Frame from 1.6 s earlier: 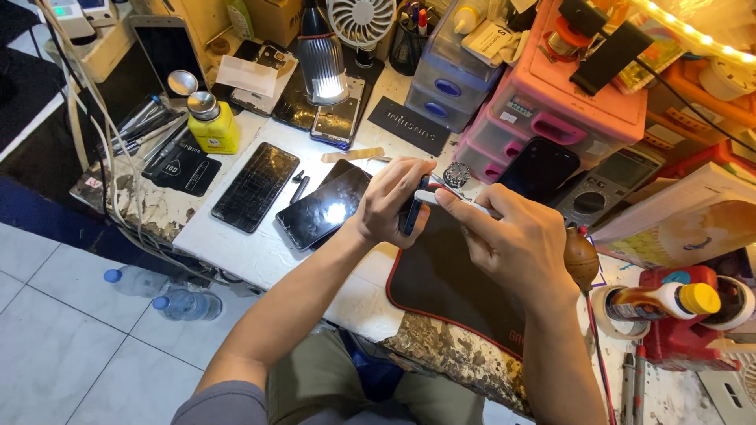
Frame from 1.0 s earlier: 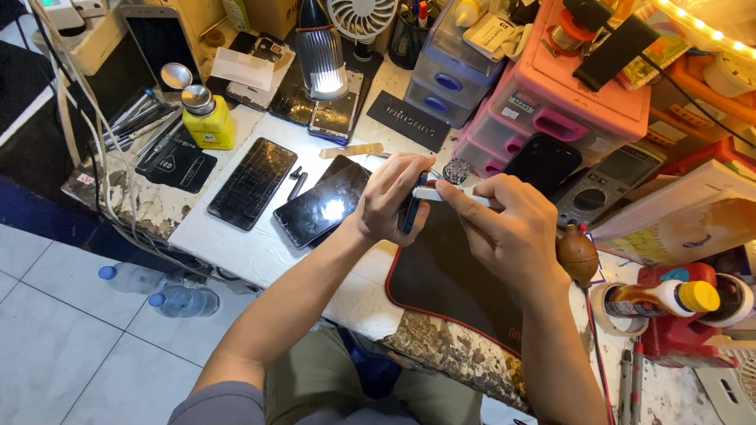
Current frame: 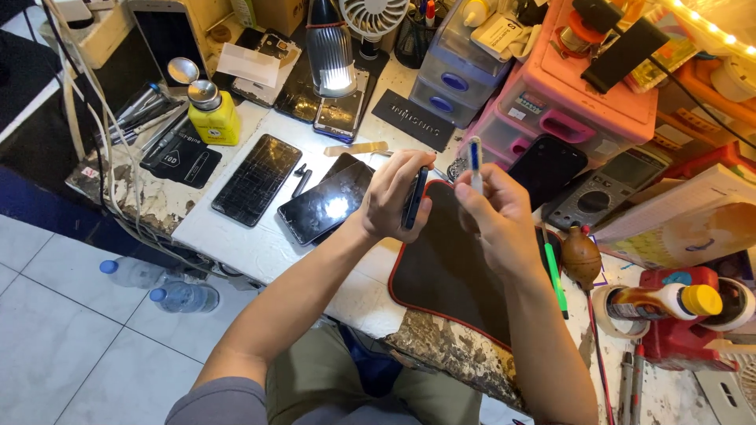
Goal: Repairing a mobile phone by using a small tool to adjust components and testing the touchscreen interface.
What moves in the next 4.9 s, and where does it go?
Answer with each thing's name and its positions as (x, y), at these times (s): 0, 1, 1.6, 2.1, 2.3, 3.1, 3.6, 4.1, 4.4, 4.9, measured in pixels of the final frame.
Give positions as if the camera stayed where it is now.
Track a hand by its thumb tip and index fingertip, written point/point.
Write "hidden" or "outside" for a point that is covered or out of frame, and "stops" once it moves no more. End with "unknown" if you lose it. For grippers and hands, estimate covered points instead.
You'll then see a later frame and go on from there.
dark blue smartphone: (415, 198) (400, 170) (467, 167) (414, 165) (415, 164) (431, 180) (426, 176) stops
white toothbrush: (476, 175) (424, 130) (516, 228) (475, 248) (468, 247) (494, 260) (517, 270) stops
left hand: (429, 202)/(436, 156) (411, 173)/(412, 128) (386, 150)/(391, 125) (382, 128)/(439, 134) (385, 126)/(443, 137) (400, 134)/(452, 125) (396, 138)/(448, 149) stops
right hand: (461, 184)/(456, 184) (413, 132)/(399, 124) (506, 218)/(502, 204) (469, 247)/(469, 245) (463, 259)/(474, 247) (487, 209)/(480, 171) (454, 241)/(445, 208) (449, 240)/(440, 208) (439, 244)/(427, 211) (448, 241)/(442, 208)

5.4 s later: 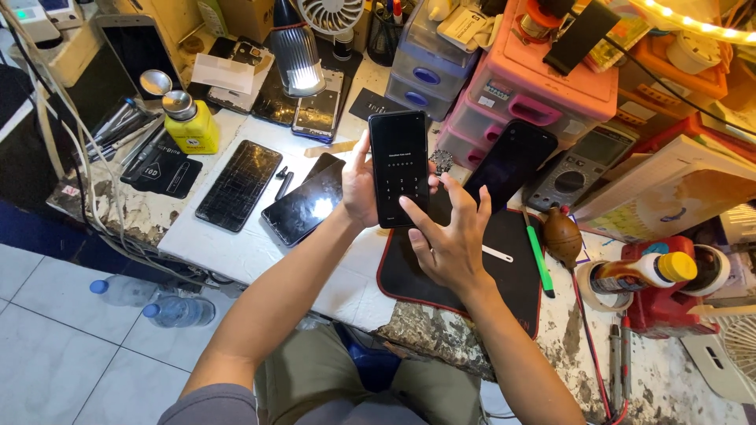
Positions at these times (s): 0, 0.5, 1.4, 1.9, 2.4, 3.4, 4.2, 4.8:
left hand: (369, 135)/(419, 142) (367, 135)/(416, 141) (364, 132)/(420, 142) (366, 136)/(417, 141) (368, 135)/(418, 142) (367, 134)/(420, 141) (369, 137)/(416, 142) (375, 133)/(425, 158)
right hand: (416, 229)/(405, 198) (412, 228)/(404, 198) (429, 231)/(423, 199) (427, 229)/(420, 201) (425, 227)/(418, 201) (423, 227)/(415, 197) (437, 224)/(439, 226) (423, 228)/(415, 188)

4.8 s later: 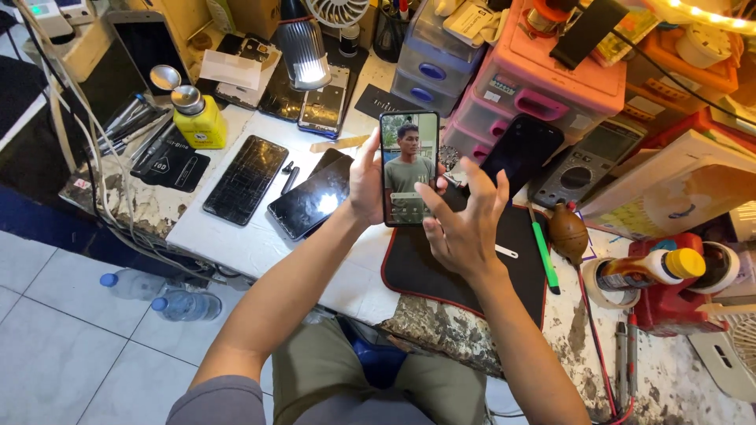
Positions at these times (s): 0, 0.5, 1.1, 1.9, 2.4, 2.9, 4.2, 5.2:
dark blue smartphone: (410, 168) (416, 175) (419, 176) (416, 174) (421, 179) (421, 179) (418, 175) (415, 173)
left hand: (381, 127)/(431, 152) (390, 133)/(438, 149) (394, 139)/(437, 153) (391, 135)/(436, 149) (395, 140)/(434, 157) (394, 137)/(436, 155) (389, 135)/(427, 157) (389, 135)/(433, 151)
right hand: (428, 222)/(420, 183) (443, 216)/(435, 177) (453, 187)/(450, 144) (440, 240)/(430, 210) (440, 217)/(431, 176) (450, 218)/(441, 184) (452, 206)/(436, 177) (446, 240)/(429, 203)

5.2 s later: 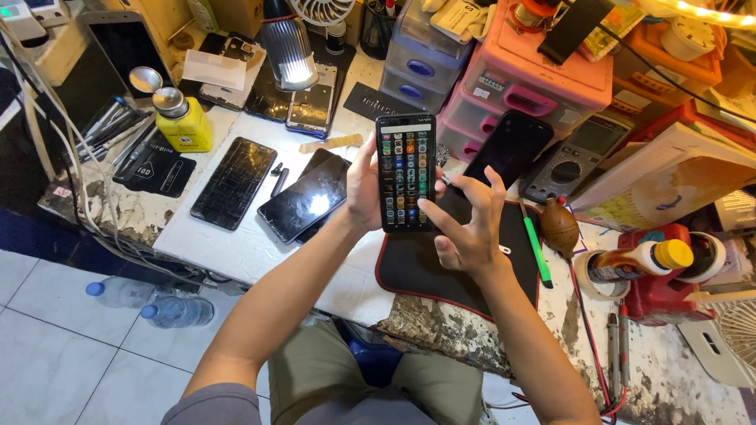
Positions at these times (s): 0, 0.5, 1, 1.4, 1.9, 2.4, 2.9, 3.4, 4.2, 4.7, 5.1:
dark blue smartphone: (406, 172) (414, 178) (412, 179) (413, 178) (411, 176) (410, 175) (403, 170) (392, 164) (413, 172) (408, 177) (416, 181)
left hand: (379, 134)/(424, 151) (385, 138)/(426, 154) (385, 141)/(426, 158) (383, 140)/(422, 154) (383, 134)/(428, 155) (381, 134)/(427, 151) (372, 129)/(423, 148) (365, 144)/(410, 142) (410, 144)/(393, 125) (395, 133)/(403, 138) (400, 137)/(412, 160)
right hand: (439, 239)/(422, 203) (460, 206)/(440, 167) (462, 208)/(442, 170) (455, 201)/(437, 167) (457, 202)/(440, 159) (430, 213)/(412, 175) (456, 197)/(441, 160) (392, 217)/(428, 165) (407, 225)/(417, 190) (426, 227)/(424, 193) (429, 216)/(438, 178)

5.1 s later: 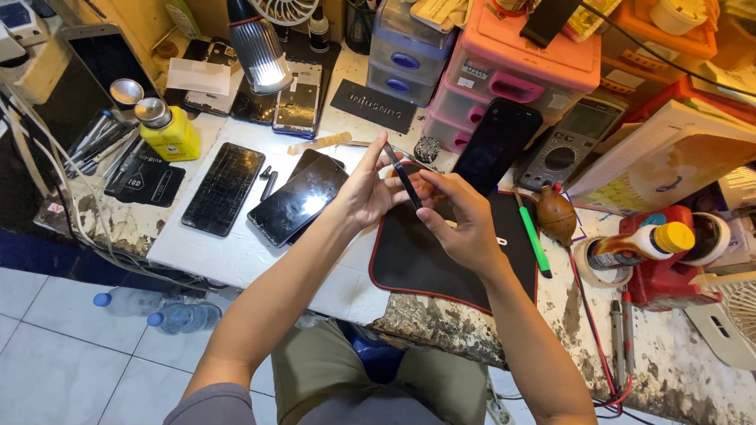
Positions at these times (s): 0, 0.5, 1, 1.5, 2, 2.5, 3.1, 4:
dark blue smartphone: (403, 176) (414, 186) (396, 181) (403, 181) (384, 177) (382, 175) (374, 182) (373, 194)
left hand: (385, 131)/(401, 154) (408, 151)/(421, 176) (387, 129)/(406, 162) (397, 140)/(413, 163) (372, 127)/(413, 132) (366, 134)/(404, 126) (338, 146)/(379, 105) (331, 165)/(381, 113)
right hand: (416, 211)/(423, 172) (412, 185)/(417, 191) (401, 217)/(384, 154) (391, 187)/(398, 176) (428, 182)/(420, 173) (378, 233)/(362, 195) (387, 256)/(385, 228) (375, 264)/(370, 260)

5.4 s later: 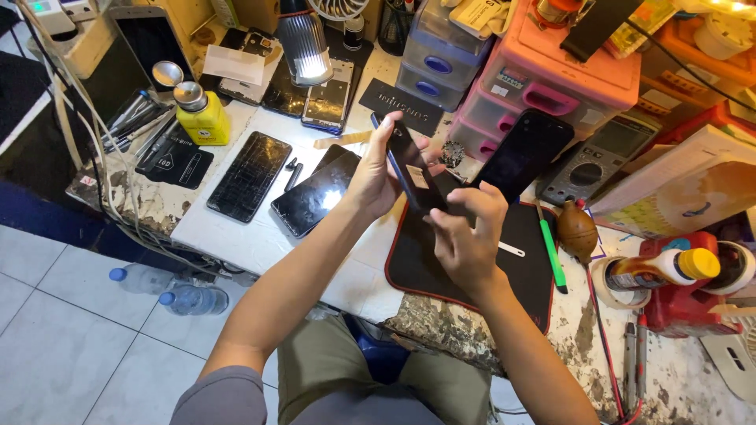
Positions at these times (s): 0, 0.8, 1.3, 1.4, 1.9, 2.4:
dark blue smartphone: (409, 169) (443, 171) (437, 180) (439, 183) (445, 184) (446, 182)
left hand: (390, 120)/(401, 113) (405, 129)/(402, 143) (410, 130)/(409, 140) (412, 130)/(412, 141) (417, 137)/(418, 149) (412, 136)/(414, 151)
right hand: (431, 214)/(433, 210) (498, 182)/(489, 172) (491, 189)/(480, 201) (493, 187)/(483, 208) (511, 193)/(484, 230) (498, 184)/(483, 175)

